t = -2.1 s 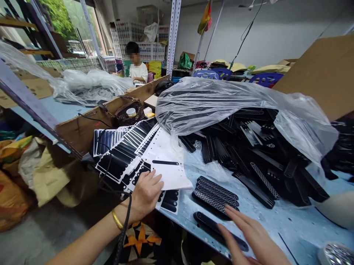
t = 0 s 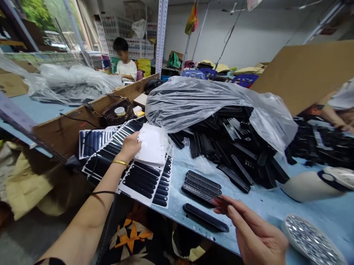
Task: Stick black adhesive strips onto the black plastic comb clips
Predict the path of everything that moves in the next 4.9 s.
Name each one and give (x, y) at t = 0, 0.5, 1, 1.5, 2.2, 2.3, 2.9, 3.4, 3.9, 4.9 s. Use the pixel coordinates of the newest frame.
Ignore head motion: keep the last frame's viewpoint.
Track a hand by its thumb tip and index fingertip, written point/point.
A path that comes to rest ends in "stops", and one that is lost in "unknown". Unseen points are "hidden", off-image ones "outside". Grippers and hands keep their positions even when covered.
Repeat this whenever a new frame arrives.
black adhesive strip: (213, 197) (218, 205) (215, 190) (212, 197) (223, 198) (240, 203) (222, 206) (213, 204) (201, 196) (201, 194)
black comb clip with lattice top: (199, 194) (199, 194) (199, 194) (199, 194) (199, 194) (199, 194) (199, 197) (202, 204) stops
left hand: (139, 142)/(140, 136) (200, 187)/(190, 194) (197, 182)/(189, 184) (197, 187)/(190, 189) (191, 187)/(187, 186) (188, 193)/(186, 189) (184, 206)/(185, 197) (186, 197)/(187, 194) (185, 196)/(188, 192) (185, 195)/(188, 191)
right hand: (227, 210)/(223, 197) (240, 233)/(231, 221) (255, 226)/(248, 213) (220, 205)/(216, 200) (234, 212)/(229, 205) (245, 218)/(243, 211) (229, 220)/(226, 216) (225, 214)/(222, 212) (216, 207)/(212, 205) (215, 206)/(210, 204)

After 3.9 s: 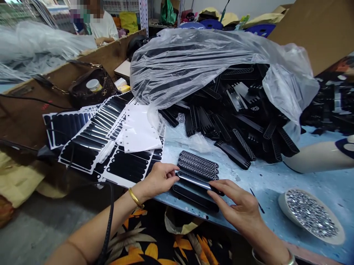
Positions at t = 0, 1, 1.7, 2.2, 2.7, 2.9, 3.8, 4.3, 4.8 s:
left hand: (178, 177)/(182, 172) (178, 176)/(182, 171) (178, 177)/(182, 173) (178, 177)/(181, 172) (178, 177)/(181, 173) (177, 178)/(181, 174) (178, 173)/(181, 173) (178, 171)/(180, 174) (182, 171)/(181, 176)

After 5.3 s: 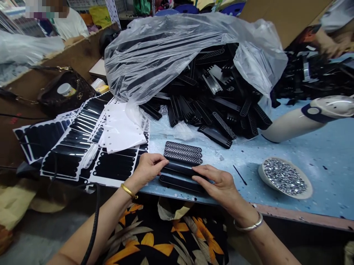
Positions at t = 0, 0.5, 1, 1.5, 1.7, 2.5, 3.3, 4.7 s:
white backing sheet: (124, 130) (124, 130) (124, 130) (124, 130) (124, 130) (124, 130) (124, 130) (135, 167)
black adhesive strip: (180, 169) (181, 170) (181, 170) (183, 172) (183, 172) (193, 175) (184, 175) hidden
black comb clip with lattice top: (180, 170) (181, 171) (181, 171) (183, 174) (183, 173) (193, 176) (184, 177) hidden
left hand: (167, 161)/(167, 166) (168, 161)/(168, 166) (168, 161)/(168, 165) (168, 161)/(168, 166) (166, 160)/(167, 164) (181, 179)/(194, 185) (172, 165)/(166, 171) unknown
right hand: (195, 174)/(190, 170) (197, 176)/(190, 169) (197, 176)/(191, 169) (211, 175)/(208, 174) (213, 176)/(210, 175) (201, 169)/(199, 180) (201, 175)/(200, 180) (145, 173)/(134, 179)

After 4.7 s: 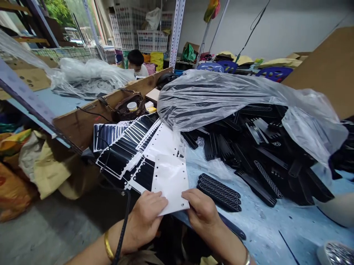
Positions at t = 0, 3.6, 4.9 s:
sheet of black adhesive strips: hidden (156, 122) (152, 150)
black adhesive strip: hidden (147, 119) (151, 188)
right hand: (188, 200)/(178, 201) (168, 227)/(161, 228) unknown

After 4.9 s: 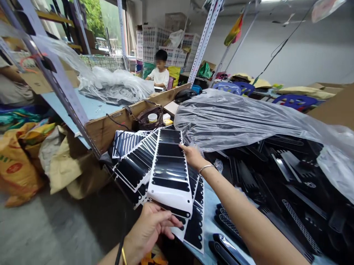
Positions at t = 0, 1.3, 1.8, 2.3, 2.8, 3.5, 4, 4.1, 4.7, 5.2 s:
sheet of black adhesive strips: (170, 168) (174, 172) (169, 171) (165, 176) (171, 170) stops
black adhesive strip: (170, 214) (173, 227) (186, 228) outside outside (256, 244) outside outside outside (263, 264)
black comb clip with lattice top: (228, 227) (228, 227) (228, 227) (228, 227) (228, 227) (228, 227) (228, 227) (228, 227) (237, 239) (230, 241)
left hand: (175, 210)/(177, 216) (174, 223)/(171, 231) (168, 214)/(163, 222) (150, 218)/(139, 225) (248, 244)/(232, 244) (246, 223)/(231, 224) (243, 251)/(235, 250) (240, 259)/(229, 256) (220, 227)/(217, 222) (219, 230)/(224, 227)

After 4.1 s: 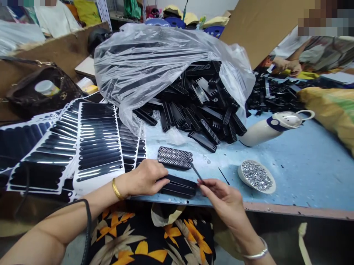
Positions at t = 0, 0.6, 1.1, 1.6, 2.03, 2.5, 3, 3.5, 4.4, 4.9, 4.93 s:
black adhesive strip: (197, 173) (204, 168) (186, 170) (175, 168) stops
black comb clip with lattice top: (175, 162) (175, 163) (170, 168) (175, 170) stops
left hand: (168, 179)/(163, 181) (159, 165)/(157, 162) (158, 168)/(162, 162) (157, 166)/(162, 164) (158, 167)/(162, 164) (159, 167)/(162, 164) (157, 164)/(161, 164) (158, 160)/(160, 165) (160, 161)/(160, 166) stops
right hand: (201, 185)/(200, 183) (206, 173)/(205, 171) (195, 173)/(192, 172) (187, 171)/(182, 170) stops

